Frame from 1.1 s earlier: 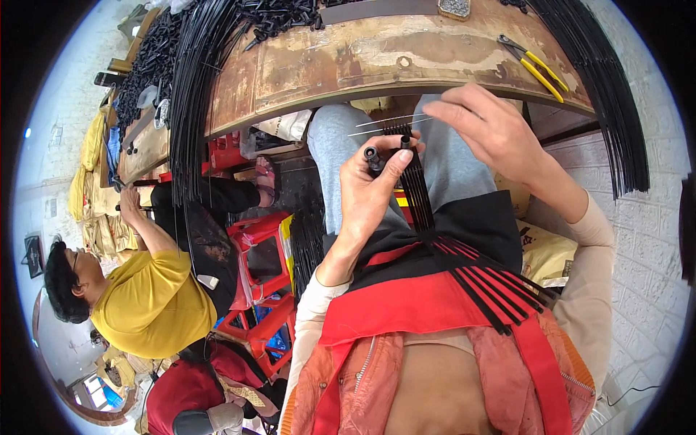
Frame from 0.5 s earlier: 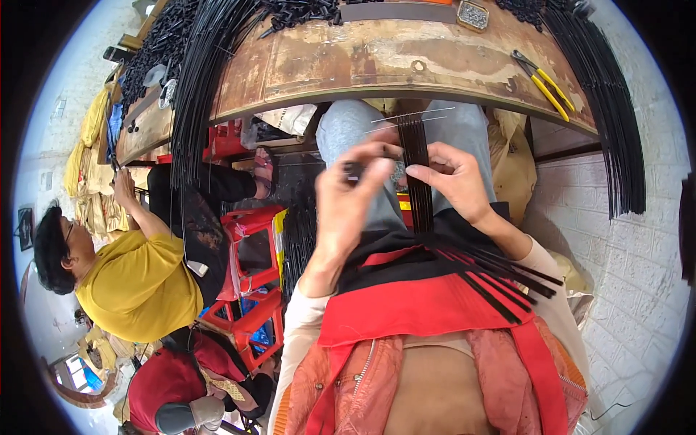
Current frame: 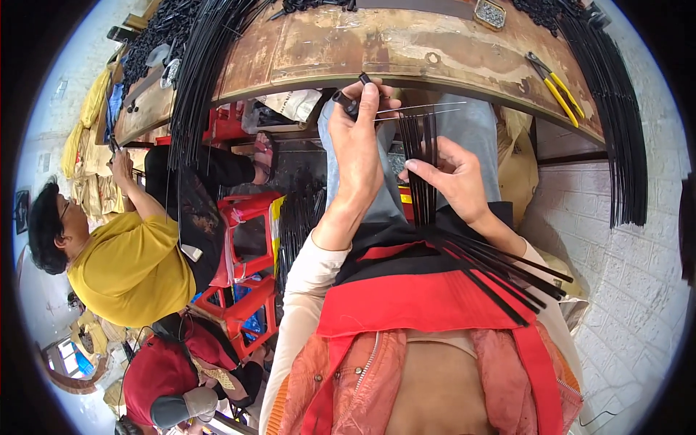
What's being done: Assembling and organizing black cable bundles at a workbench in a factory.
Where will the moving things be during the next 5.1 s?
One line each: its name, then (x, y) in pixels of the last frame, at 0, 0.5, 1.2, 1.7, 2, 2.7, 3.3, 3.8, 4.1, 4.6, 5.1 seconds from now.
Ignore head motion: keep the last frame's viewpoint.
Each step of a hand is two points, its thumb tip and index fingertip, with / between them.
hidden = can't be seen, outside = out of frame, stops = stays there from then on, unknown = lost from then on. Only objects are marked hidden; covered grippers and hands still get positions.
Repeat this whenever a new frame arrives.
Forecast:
black plastic flanged cap: (346, 103) (340, 116) (347, 116) (344, 116) (342, 115) (344, 118) (343, 118) (346, 119) (343, 120) (342, 127) (349, 133)
slim black plastic tube: (367, 82) (369, 95) (379, 94) (375, 93) (375, 92) (377, 97) (377, 95) (383, 97) (384, 99) (383, 100) (389, 108)
left hand: (371, 89)/(377, 87) (363, 101)/(367, 97) (373, 101)/(382, 98) (371, 100)/(368, 79) (371, 102)/(374, 92) (372, 104)/(369, 81) (374, 103)/(379, 92) (378, 106)/(386, 95) (377, 106)/(384, 95) (387, 119)/(385, 101) (390, 125)/(391, 103)
right hand: (413, 164)/(410, 153) (411, 161)/(407, 150) (410, 158)/(406, 147) (411, 157)/(407, 144) (410, 158)/(406, 145) (410, 157)/(406, 145) (410, 158)/(405, 144) (410, 155)/(405, 142) (406, 157)/(403, 144) (408, 150)/(403, 141) (412, 152)/(397, 145)

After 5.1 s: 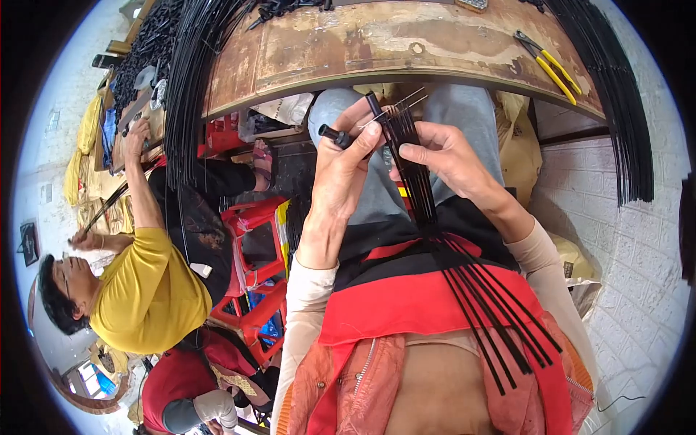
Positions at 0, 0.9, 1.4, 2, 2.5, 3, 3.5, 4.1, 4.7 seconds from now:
bundle of black ribs threaded with wires: (427, 223) (424, 236) (426, 235) (431, 243) (435, 219) stops
black plastic flanged cap: (337, 137) (360, 151) (370, 93) (396, 86) (391, 74) stops
slim black plastic tube: (375, 107) (389, 115) hidden hidden hidden hidden hidden hidden hidden
left hand: (378, 125)/(378, 101) (378, 132)/(399, 119) (412, 106)/(430, 103) (406, 102)/(398, 86) (394, 81)/(392, 73) (395, 81)/(399, 74) (388, 80)/(384, 74) (386, 82)/(390, 76) (391, 85)/(396, 74)
right hand: (404, 149)/(389, 143) (406, 163)/(394, 147) (406, 161)/(394, 143) (418, 160)/(404, 135) (418, 133)/(404, 117) stops

